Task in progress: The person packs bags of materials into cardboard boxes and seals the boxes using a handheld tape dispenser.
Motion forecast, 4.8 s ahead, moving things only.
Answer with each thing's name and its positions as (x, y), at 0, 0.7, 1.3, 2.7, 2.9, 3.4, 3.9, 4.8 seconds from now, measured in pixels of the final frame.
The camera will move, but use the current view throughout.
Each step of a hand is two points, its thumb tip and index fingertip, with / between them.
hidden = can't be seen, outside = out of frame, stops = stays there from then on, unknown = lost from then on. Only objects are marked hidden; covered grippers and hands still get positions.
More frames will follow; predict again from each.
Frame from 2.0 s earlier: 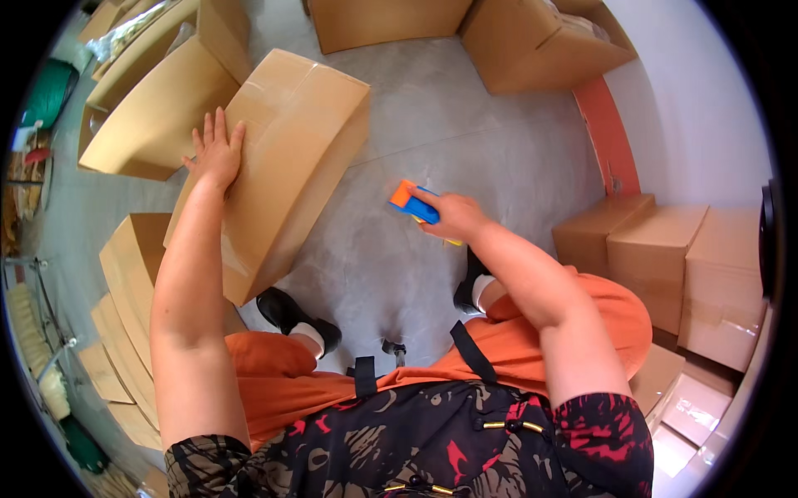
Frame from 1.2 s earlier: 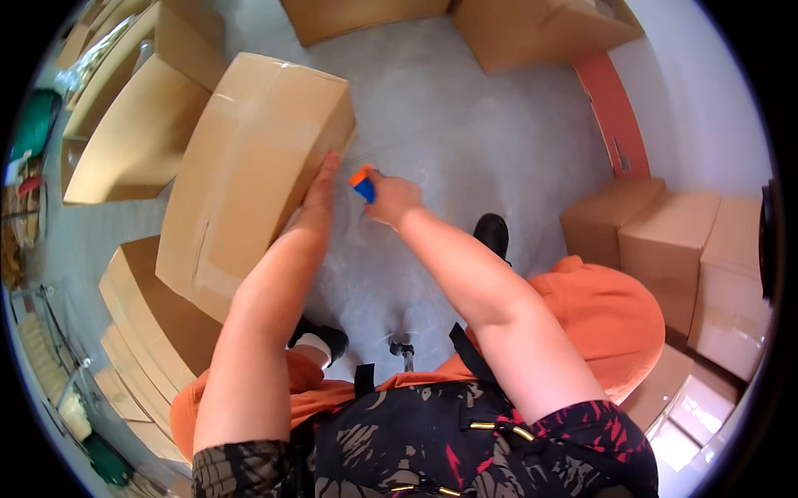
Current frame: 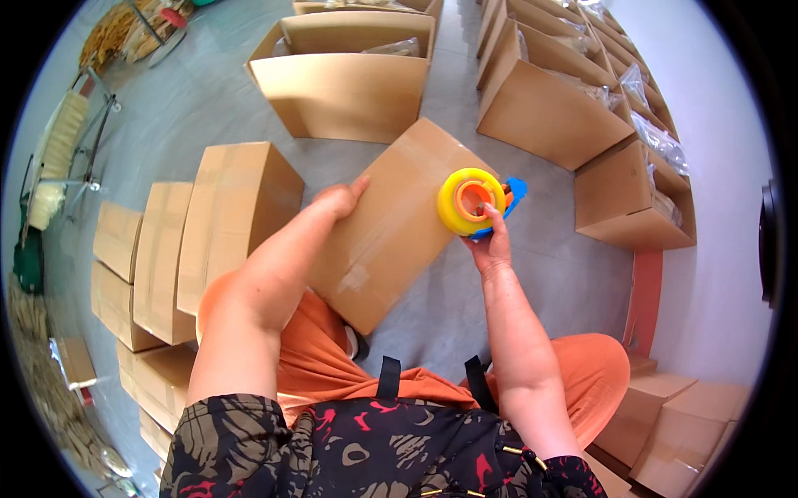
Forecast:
blue and orange tape dispenser with yellow roll: (478, 203) (454, 242) (408, 160) (579, 212) (565, 203) (551, 102) (531, 124) (581, 138)
brown cardboard box: (399, 222) (407, 221) (305, 152) (168, 183) stops
left hand: (370, 174)/(351, 193) (375, 209)/(351, 205) (205, 183)/(206, 172) (319, 316)/(325, 311) (330, 304)/(334, 301) (341, 292)/(344, 291) (325, 295)/(330, 289) (379, 76)/(373, 44)
right hand: (491, 207)/(487, 200) (463, 246)/(459, 233) (440, 174)/(432, 123) (608, 218)/(580, 189) (590, 201)/(566, 185) (564, 101)/(555, 95) (552, 122)/(540, 112) (605, 142)/(592, 130)

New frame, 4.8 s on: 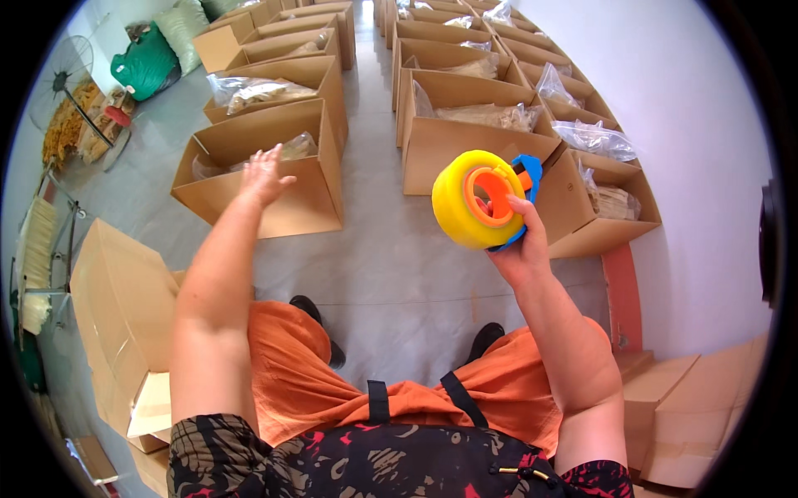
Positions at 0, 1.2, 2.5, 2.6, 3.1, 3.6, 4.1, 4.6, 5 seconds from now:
blue and orange tape dispenser with yellow roll: (485, 199) (521, 216) (455, 257) (453, 254) (477, 198) (452, 222) (442, 208) (466, 232) (465, 234)
brown cardboard box: (264, 174) (396, 250) (399, 254) (398, 255) (394, 255) (384, 253) (386, 267) (385, 268) (395, 263)
left hand: (290, 179)/(278, 147) (463, 308)/(450, 301) (369, 304)/(349, 264) (362, 322)/(351, 276) (370, 283)/(357, 252) (404, 324)/(409, 274) (415, 318)/(409, 267) (414, 300)/(401, 262) (347, 249)/(310, 224)
right hand: (510, 197)/(498, 182) (541, 213)/(534, 204) (457, 273)/(475, 249) (456, 267)/(473, 244) (475, 215)/(499, 196) (458, 227)/(472, 210) (445, 206)/(458, 195) (470, 232)/(477, 225) (469, 239)/(483, 231)

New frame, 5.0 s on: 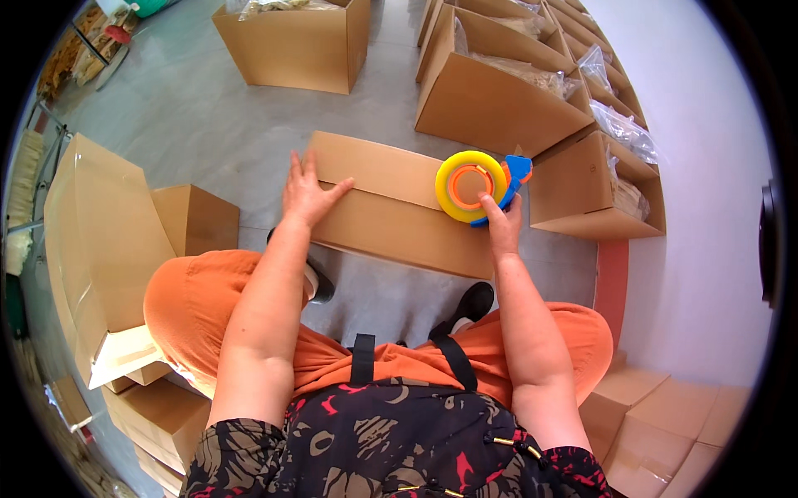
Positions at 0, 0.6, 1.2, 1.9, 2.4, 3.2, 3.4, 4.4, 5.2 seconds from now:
blue and orange tape dispenser with yellow roll: (479, 187) (492, 188) (499, 195) (484, 201) (454, 190) (448, 189) (448, 186) (412, 180) (412, 179)
left hand: (347, 181)/(309, 148) (333, 172)/(304, 157) (345, 180)/(319, 153) (346, 177)/(322, 148) (358, 162)/(341, 130) (416, 155)/(427, 169) (420, 157)/(426, 165) (298, 161)/(298, 169) (342, 155)/(364, 171)
right hand: (484, 192)/(497, 187) (501, 190)/(505, 182) (506, 198)/(508, 192) (484, 220)/(501, 193) (467, 215)/(474, 183) (461, 211)/(472, 181) (454, 209)/(458, 164) (410, 192)/(407, 158) (409, 187)/(406, 158)

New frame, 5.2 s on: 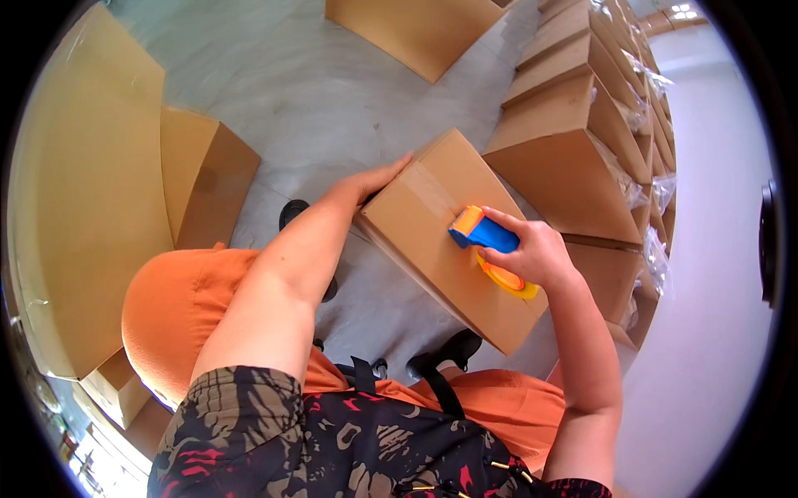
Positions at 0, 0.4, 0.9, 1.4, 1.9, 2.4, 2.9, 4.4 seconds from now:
blue and orange tape dispenser with yellow roll: (489, 243) (490, 243) (526, 303) (541, 327) (498, 250) (506, 279) (467, 272) (561, 252)
brown cardboard box: (449, 237) (472, 245) (480, 253) (469, 245) (460, 183) (467, 184) (443, 169) (434, 168)
left hand: (409, 157)/(419, 180) (445, 178)/(413, 153) (435, 170)/(413, 126) (468, 333)/(507, 290) (419, 253)/(467, 195) (446, 253)/(482, 206) (426, 250)/(455, 236) (484, 243)/(511, 221)
right hand: (486, 254)/(490, 214) (483, 253)/(482, 215) (524, 316)/(524, 281) (536, 342)/(543, 309) (499, 260)/(501, 230) (502, 298)/(508, 263) (463, 291)/(467, 268) (593, 256)/(582, 237)

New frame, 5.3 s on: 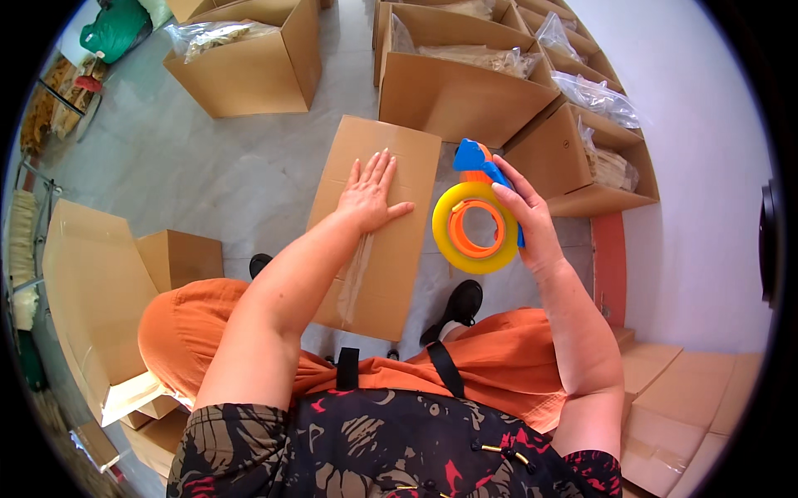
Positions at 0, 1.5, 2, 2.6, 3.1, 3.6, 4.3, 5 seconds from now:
blue and orange tape dispenser with yellow roll: hidden (511, 176) (480, 197) (471, 210) (494, 227) (371, 137) (432, 184) (505, 237)
brown cardboard box: (372, 227) (372, 228) (372, 228) (387, 226) (399, 228) (328, 194) (343, 193) (410, 233)
left hand: (410, 207)/(393, 163) (262, 110)/(267, 114) (311, 164)/(312, 167) (366, 152)/(366, 155) (392, 143)/(398, 146) (315, 141)/(302, 133) (304, 153)/(285, 139) (378, 194)/(353, 197)

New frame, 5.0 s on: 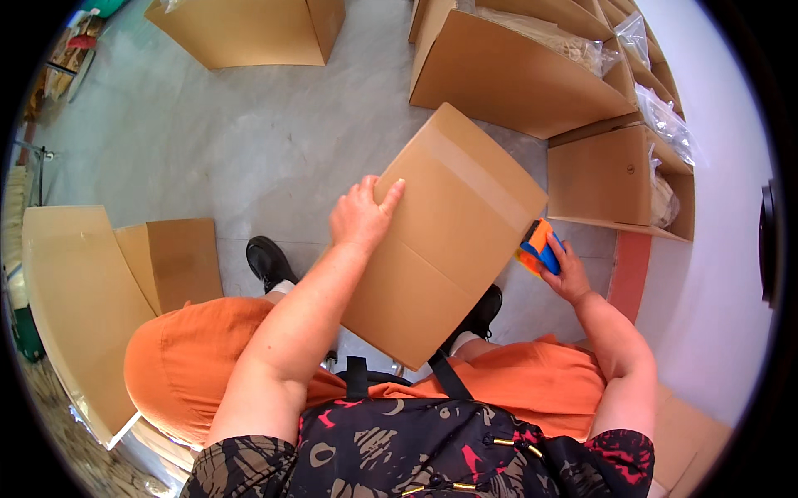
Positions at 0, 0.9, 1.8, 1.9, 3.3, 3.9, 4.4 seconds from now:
blue and orange tape dispenser with yellow roll: (539, 249) (392, 86) (426, 181) (422, 179) (514, 221) (431, 296) (404, 313)
brown cardboard box: (436, 237) (320, 178) (334, 155) (330, 155) (371, 178) (354, 202) (354, 202)
left hand: (404, 187)/(370, 182) (323, 123)/(289, 94) (398, 176)/(419, 141) (393, 187)/(418, 158) (306, 195)/(297, 196) (361, 238)/(398, 249) (362, 271)/(376, 268)
right hand: (540, 269)/(547, 236) (363, 89)/(366, 73) (438, 210)/(430, 183) (430, 207)/(423, 182) (515, 227)/(520, 148) (449, 328)/(423, 284) (418, 352)/(390, 311)

